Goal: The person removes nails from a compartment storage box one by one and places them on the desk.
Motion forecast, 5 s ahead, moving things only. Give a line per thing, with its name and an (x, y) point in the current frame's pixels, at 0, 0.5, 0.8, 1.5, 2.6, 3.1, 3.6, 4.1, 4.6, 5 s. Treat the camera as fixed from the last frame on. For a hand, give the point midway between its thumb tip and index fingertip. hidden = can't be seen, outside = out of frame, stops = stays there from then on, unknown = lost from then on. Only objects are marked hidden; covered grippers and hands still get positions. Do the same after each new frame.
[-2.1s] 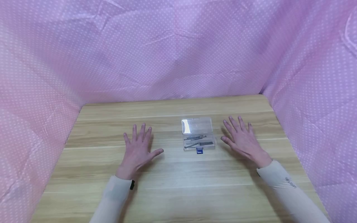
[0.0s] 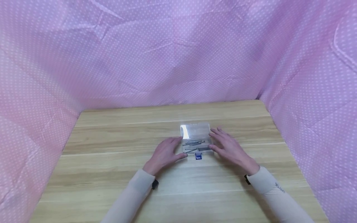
right hand: (209, 140) (205, 147) (204, 150) (203, 152) (203, 152) (201, 154) (201, 153) (201, 152) (203, 148) (205, 146)

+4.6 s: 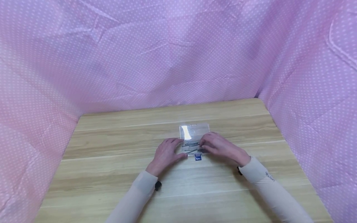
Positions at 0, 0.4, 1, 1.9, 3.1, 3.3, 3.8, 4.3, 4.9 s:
long steel nail: hidden (207, 143) (213, 140) (223, 136) stops
right hand: (201, 148) (203, 146) (211, 144) (220, 138) (217, 137) (218, 137) (218, 137) (218, 136) (212, 135)

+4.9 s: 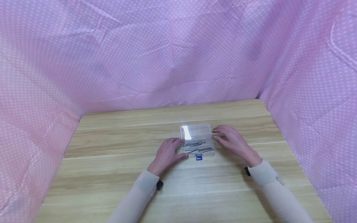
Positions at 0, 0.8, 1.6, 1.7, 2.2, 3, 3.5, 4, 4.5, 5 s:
right hand: (213, 136) (196, 142) (190, 145) (189, 145) (188, 146) (187, 146) (187, 148) (188, 147) (189, 146) (193, 143)

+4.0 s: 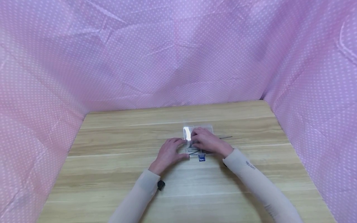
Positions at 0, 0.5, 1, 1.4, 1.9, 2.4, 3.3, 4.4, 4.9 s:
long steel nail: hidden hidden (201, 141) (209, 139) (217, 137) (223, 136) (226, 138) stops
right hand: (191, 147) (192, 146) (196, 143) (204, 142) (213, 140) (220, 139) (225, 139) stops

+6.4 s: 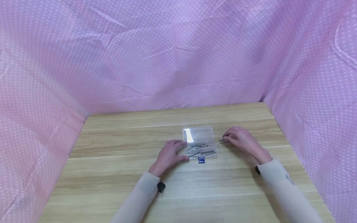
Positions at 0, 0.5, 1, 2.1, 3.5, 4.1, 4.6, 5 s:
right hand: (224, 139) (220, 137) (213, 138) (198, 147) (196, 149) (197, 149) (197, 149) (200, 146)

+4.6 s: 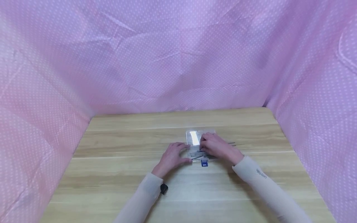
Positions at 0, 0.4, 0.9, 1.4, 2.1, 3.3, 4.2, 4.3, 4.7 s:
long steel nail: (196, 146) (199, 146) (208, 143) (220, 140) (227, 139) stops
right hand: (201, 151) (203, 148) (211, 144) (221, 141) (229, 140) stops

